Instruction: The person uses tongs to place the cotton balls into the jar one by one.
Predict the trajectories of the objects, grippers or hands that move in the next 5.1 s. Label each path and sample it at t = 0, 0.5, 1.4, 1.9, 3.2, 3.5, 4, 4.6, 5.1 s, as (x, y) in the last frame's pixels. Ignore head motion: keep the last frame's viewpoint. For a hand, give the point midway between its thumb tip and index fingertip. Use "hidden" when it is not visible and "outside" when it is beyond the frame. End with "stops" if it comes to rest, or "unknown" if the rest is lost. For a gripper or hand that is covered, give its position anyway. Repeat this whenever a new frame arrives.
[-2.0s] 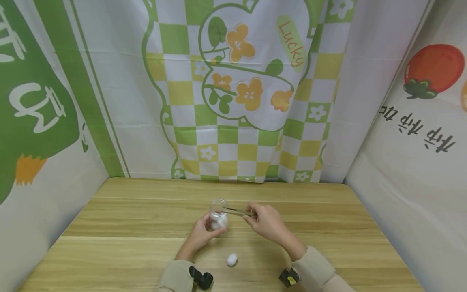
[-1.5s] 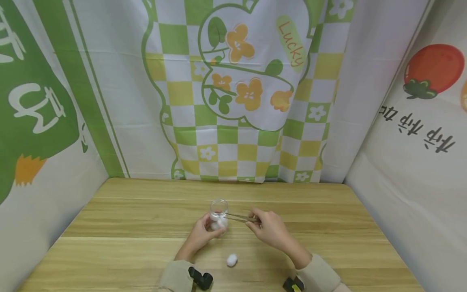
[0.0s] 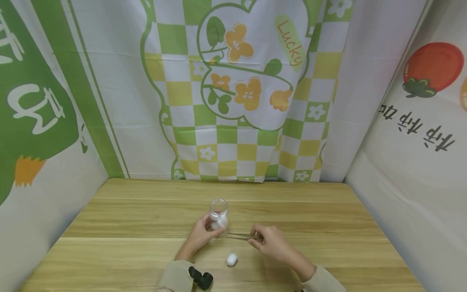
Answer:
metal tongs: (244, 237) (248, 243) (249, 252) (248, 255) (249, 242) (249, 235) (248, 221) (246, 212) (244, 209)
white cotton ball: (232, 260) (232, 260) (232, 260) (231, 261) (232, 245) (231, 237) (230, 221) (227, 211) (225, 208)
right hand: (243, 237) (245, 242) (247, 251) (247, 254) (247, 243) (247, 237) (247, 226) (245, 217) (241, 213)

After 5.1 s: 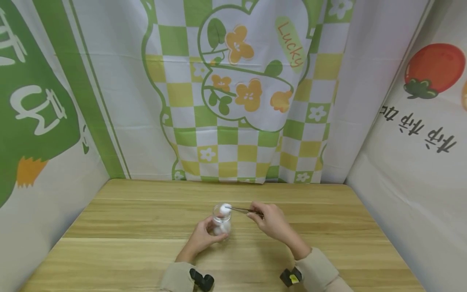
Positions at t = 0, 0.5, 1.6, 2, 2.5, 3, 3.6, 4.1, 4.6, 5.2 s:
metal tongs: (244, 210) (242, 210) (251, 211) (252, 216) (253, 219) (258, 221) (260, 228) (259, 228) (260, 231) (259, 240)
right hand: (242, 214) (240, 213) (246, 215) (248, 219) (249, 222) (253, 222) (251, 226) (250, 227) (252, 227) (251, 231)

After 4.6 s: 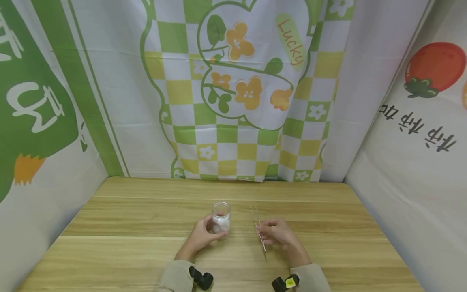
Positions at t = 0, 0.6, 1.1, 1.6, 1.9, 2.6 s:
metal tongs: (259, 230) (259, 238) stops
right hand: (251, 226) (250, 230) (249, 233) (248, 236) stops

